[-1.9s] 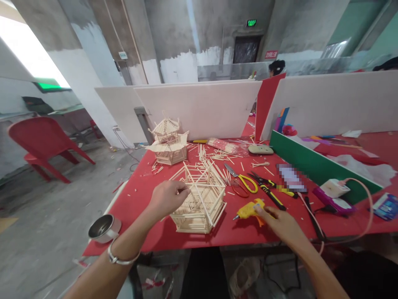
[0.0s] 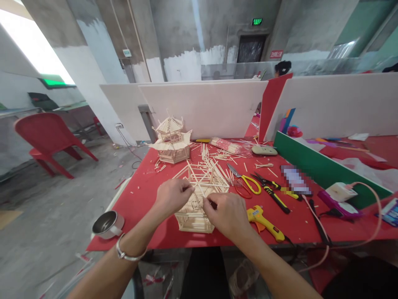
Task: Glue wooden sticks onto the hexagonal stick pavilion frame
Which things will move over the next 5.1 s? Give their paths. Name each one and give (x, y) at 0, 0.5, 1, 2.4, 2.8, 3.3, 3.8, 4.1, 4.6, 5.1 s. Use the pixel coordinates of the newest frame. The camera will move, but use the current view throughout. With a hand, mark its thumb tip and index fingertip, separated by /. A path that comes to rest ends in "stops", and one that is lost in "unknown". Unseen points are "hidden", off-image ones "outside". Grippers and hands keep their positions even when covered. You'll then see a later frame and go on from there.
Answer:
yellow hot glue gun: (260, 218) (260, 218) (260, 218) (260, 218) (255, 218) (240, 196) (189, 192) stops
thin wooden stick: (189, 187) (189, 188) (178, 203) (166, 203) (172, 201) (170, 202) stops
left hand: (192, 188)/(188, 197) (193, 188)/(188, 197) (193, 187)/(189, 196) (165, 200)/(164, 198) (174, 199)/(174, 195) (171, 200)/(171, 195) stops
right hand: (207, 199)/(212, 210) (207, 199)/(211, 209) (207, 199)/(210, 208) (259, 199)/(257, 198) (263, 225)/(260, 216) (248, 199)/(245, 198) (200, 194)/(208, 195) stops

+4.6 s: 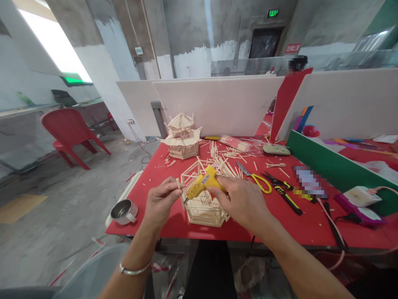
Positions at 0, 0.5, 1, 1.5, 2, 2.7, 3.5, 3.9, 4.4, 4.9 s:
left hand: (183, 191)/(183, 187) (182, 191)/(183, 186) (183, 189)/(183, 183) (180, 190)/(179, 185) (175, 191)/(173, 188) (173, 191)/(170, 188) (174, 189)/(173, 185) (174, 189)/(172, 186) (174, 188)/(175, 184) (174, 185)/(174, 182)
right hand: (210, 188)/(218, 188) (210, 188)/(219, 190) (212, 190)/(216, 186) (211, 193)/(214, 181) (210, 191)/(214, 185) (209, 189)/(217, 191) (210, 189)/(218, 192) (211, 189)/(219, 193) (210, 190)/(218, 191) (207, 197)/(210, 184)

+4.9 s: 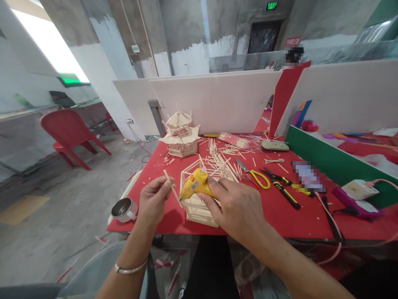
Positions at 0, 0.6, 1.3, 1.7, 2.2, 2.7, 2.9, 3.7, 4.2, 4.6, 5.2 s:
thin wooden stick: (173, 188) (174, 187) (175, 187) (175, 187) (175, 186) (179, 185) (180, 185) (181, 196) stops
left hand: (171, 182)/(171, 180) (173, 182)/(172, 179) (175, 181)/(174, 179) (175, 181)/(174, 178) (175, 181)/(174, 178) (181, 179)/(179, 176) (184, 178)/(182, 177) (197, 178)/(196, 179) stops
right hand: (203, 193)/(207, 180) (207, 189)/(212, 182) (207, 190)/(210, 180) (205, 191)/(209, 178) (204, 192)/(208, 181) (207, 191)/(210, 180) (206, 191)/(210, 179) (208, 194)/(210, 180) (207, 197)/(210, 180) (207, 198)/(212, 187) (205, 199)/(212, 194)

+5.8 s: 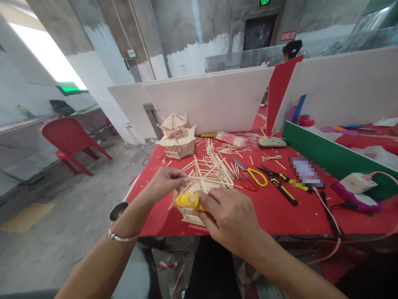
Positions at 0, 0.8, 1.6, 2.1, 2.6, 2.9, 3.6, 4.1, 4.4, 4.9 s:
yellow hot glue gun: (192, 201) (262, 197) (269, 196) (224, 163) (220, 165) (222, 164) (222, 164) (229, 162) (263, 182) (260, 203)
right hand: (200, 209)/(196, 195) (259, 209)/(259, 211) (273, 200)/(271, 208) (220, 174)/(231, 166) (224, 175)/(229, 168) (228, 174)/(231, 167) (232, 174)/(231, 165) (233, 175)/(237, 166) (263, 195)/(267, 190) (263, 208)/(268, 202)

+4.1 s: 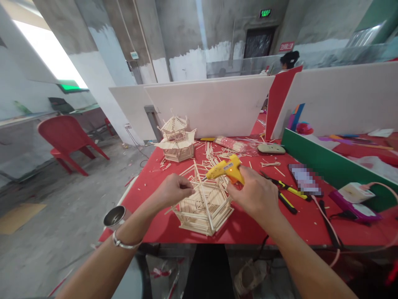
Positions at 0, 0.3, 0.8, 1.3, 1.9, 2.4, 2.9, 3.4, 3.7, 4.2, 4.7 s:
yellow hot glue gun: (229, 169) (263, 189) (260, 210) stops
thin wooden stick: (178, 201) (178, 202) (178, 202) (186, 192) stops
right hand: (233, 181)/(237, 172) (264, 203)/(267, 198) (263, 216)/(268, 210) (205, 196)/(209, 200) (205, 193)/(202, 195) stops

